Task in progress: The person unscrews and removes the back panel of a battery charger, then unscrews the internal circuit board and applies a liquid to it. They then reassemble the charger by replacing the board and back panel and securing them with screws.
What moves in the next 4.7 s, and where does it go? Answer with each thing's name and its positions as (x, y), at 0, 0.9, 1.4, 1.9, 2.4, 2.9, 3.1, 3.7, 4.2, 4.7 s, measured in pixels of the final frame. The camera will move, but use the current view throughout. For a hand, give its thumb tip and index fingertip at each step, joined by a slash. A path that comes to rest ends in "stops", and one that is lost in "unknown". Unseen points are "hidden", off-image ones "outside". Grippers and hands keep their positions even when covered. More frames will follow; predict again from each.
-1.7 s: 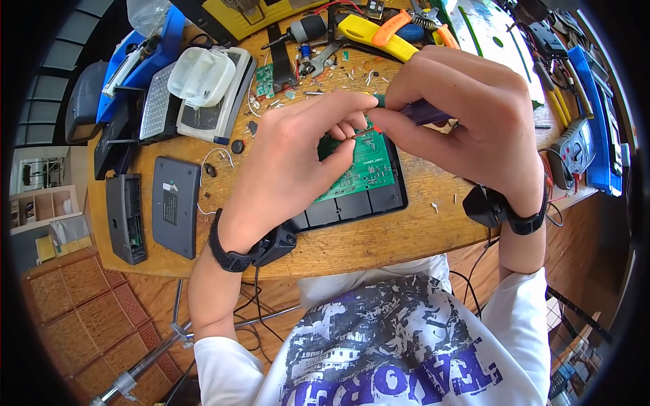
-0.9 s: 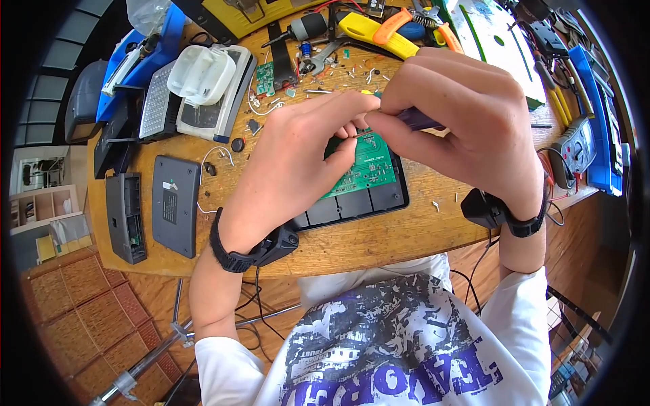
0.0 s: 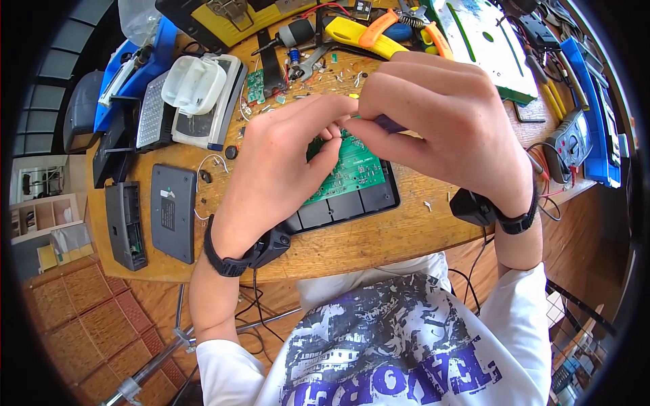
purple-handled screwdriver with red collar: (386, 123) (398, 111) (396, 116) (394, 117) (389, 118) (388, 118) (397, 109) (398, 91) (400, 72) (395, 79)
left hand: (331, 136)/(352, 106) (335, 146)/(329, 135) (335, 147)/(328, 135) (335, 145)/(329, 136) (335, 145)/(335, 134) (335, 149)/(332, 130) (335, 151)/(326, 133) (325, 148)/(330, 117) (326, 143)/(324, 130) (328, 146)/(320, 133)
right hand: (359, 120)/(381, 116) (373, 106)/(392, 102) (369, 113)/(391, 109) (368, 114)/(391, 109) (364, 121)/(382, 110) (360, 122)/(382, 110) (368, 109)/(386, 102) (386, 73)/(398, 63) (387, 50)/(400, 40) (378, 64)/(392, 49)

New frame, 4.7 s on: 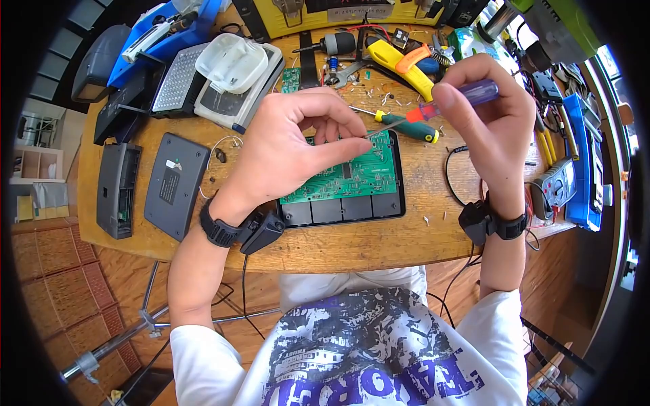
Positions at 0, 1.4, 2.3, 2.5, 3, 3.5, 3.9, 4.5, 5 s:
purple-handled screwdriver with red collar: (437, 108) (409, 114) (399, 117) (399, 117) (394, 122) (389, 127) (400, 120) stops
left hand: (360, 149)/(356, 137) (334, 127)/(347, 120) (336, 127)/(349, 122) (337, 128)/(348, 122) (340, 130)/(352, 122) (374, 147)/(372, 127) (376, 148)/(378, 123) (376, 145)/(381, 121) (382, 146)/(386, 120)
right hand: (429, 92)/(439, 84) (399, 118)/(401, 73) (393, 122)/(396, 77) (392, 123)/(395, 79) (385, 129)/(381, 82) (372, 134)/(366, 87) (390, 123)/(389, 90) (387, 123)/(396, 82) (397, 110)/(408, 83)

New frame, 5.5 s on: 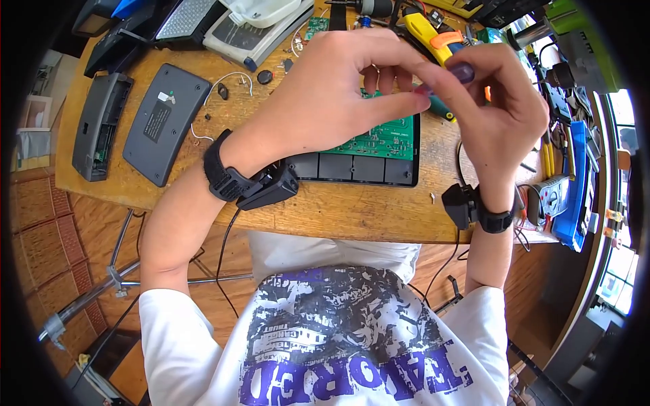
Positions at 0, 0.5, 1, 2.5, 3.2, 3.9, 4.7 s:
small white plastic container: (260, 6) (260, 6) (260, 6) (260, 6) (260, 6) outside (276, 4)
left hand: (418, 103)/(425, 82) (416, 99)/(415, 80) (415, 99)/(414, 75) (402, 88)/(411, 75) outside (246, 11)/(247, 7) (245, 11)/(247, 8)
right hand: (437, 71)/(451, 56) (434, 67)/(444, 52) (432, 58)/(452, 48) (415, 70)/(448, 71) (434, 72)/(427, 68) (423, 84)/(427, 79) (424, 89)/(432, 81)

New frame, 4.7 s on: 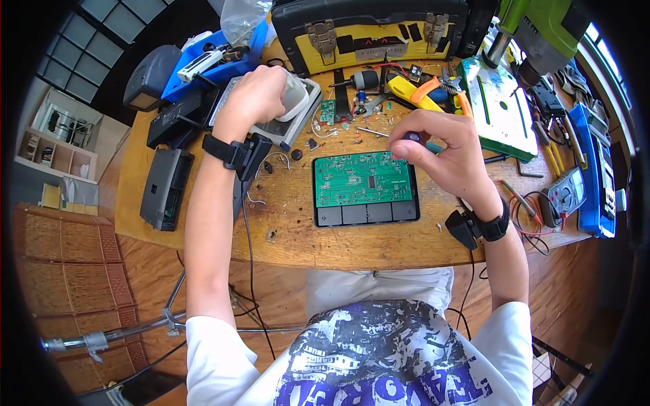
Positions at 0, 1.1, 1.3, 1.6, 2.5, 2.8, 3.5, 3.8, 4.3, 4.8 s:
purple-handled screwdriver with red collar: (408, 141) (406, 145) (406, 145) (405, 147) (406, 147) (408, 145) (419, 136) (425, 135) stops
left hand: (272, 105)/(273, 102) (283, 93)/(278, 88) (282, 95)/(280, 90) (273, 102)/(273, 95) (308, 104)/(302, 101) (368, 137)/(369, 129) (368, 168)/(369, 158) (375, 171)/(381, 144) (379, 173)/(384, 143) (378, 168)/(383, 139)
right hand: (389, 147)/(396, 139) (386, 155)/(394, 144) (386, 154)/(394, 144) (386, 155)/(394, 145) (387, 159)/(395, 146) (389, 155)/(396, 143) (407, 125)/(417, 124) (427, 112)/(426, 117) (433, 112)/(428, 115) (435, 115)/(431, 115)

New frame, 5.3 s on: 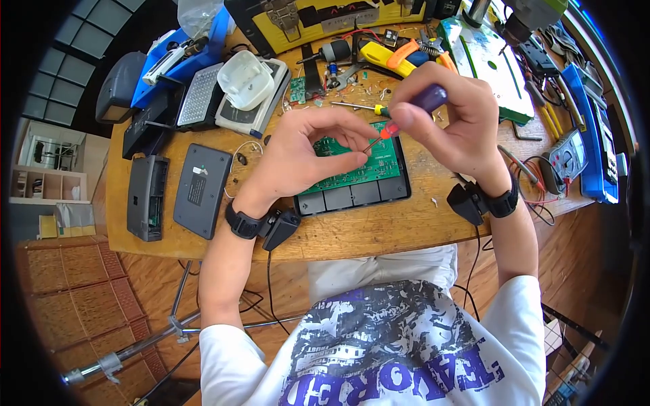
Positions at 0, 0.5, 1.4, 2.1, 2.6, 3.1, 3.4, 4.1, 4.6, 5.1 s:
purple-handled screwdriver with red collar: (402, 120) (396, 133) (394, 138) (388, 135) (389, 135) (381, 139) (385, 129) (379, 136) stops
left hand: (364, 160)/(374, 137) (372, 170)/(376, 152) (374, 173)/(375, 158) (361, 155)/(369, 140) (372, 160)/(376, 143) (376, 159)/(378, 143) (377, 165)/(379, 143) stops
right hand: (386, 107)/(396, 101) (370, 146)/(385, 135) (372, 156)/(396, 139) (368, 158)/(388, 134) (356, 152)/(387, 131) (375, 122)/(373, 107) (363, 139)/(362, 115) (372, 139)/(361, 115) (367, 152)/(354, 128) (363, 145)/(350, 118)

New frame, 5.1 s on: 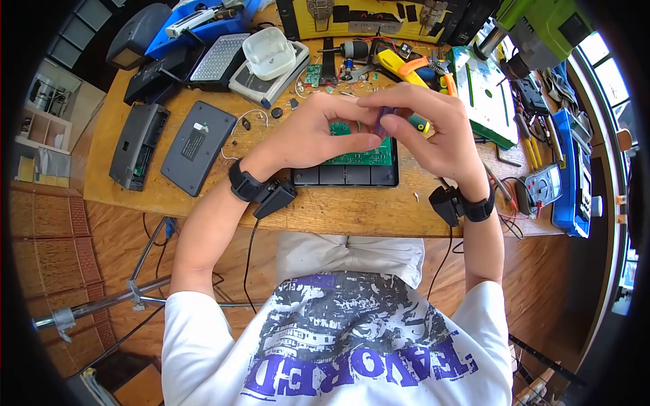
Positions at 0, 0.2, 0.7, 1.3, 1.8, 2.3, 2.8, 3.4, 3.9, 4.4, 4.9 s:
right hand: (374, 124)/(369, 98) (379, 123)/(373, 98) (380, 123)/(380, 101) (370, 129)/(386, 102) (368, 132)/(389, 113) (379, 124)/(385, 106) (377, 131)/(384, 107) (377, 126)/(391, 108) (378, 127)/(382, 109) (375, 127)/(384, 107) (372, 135)/(387, 113)

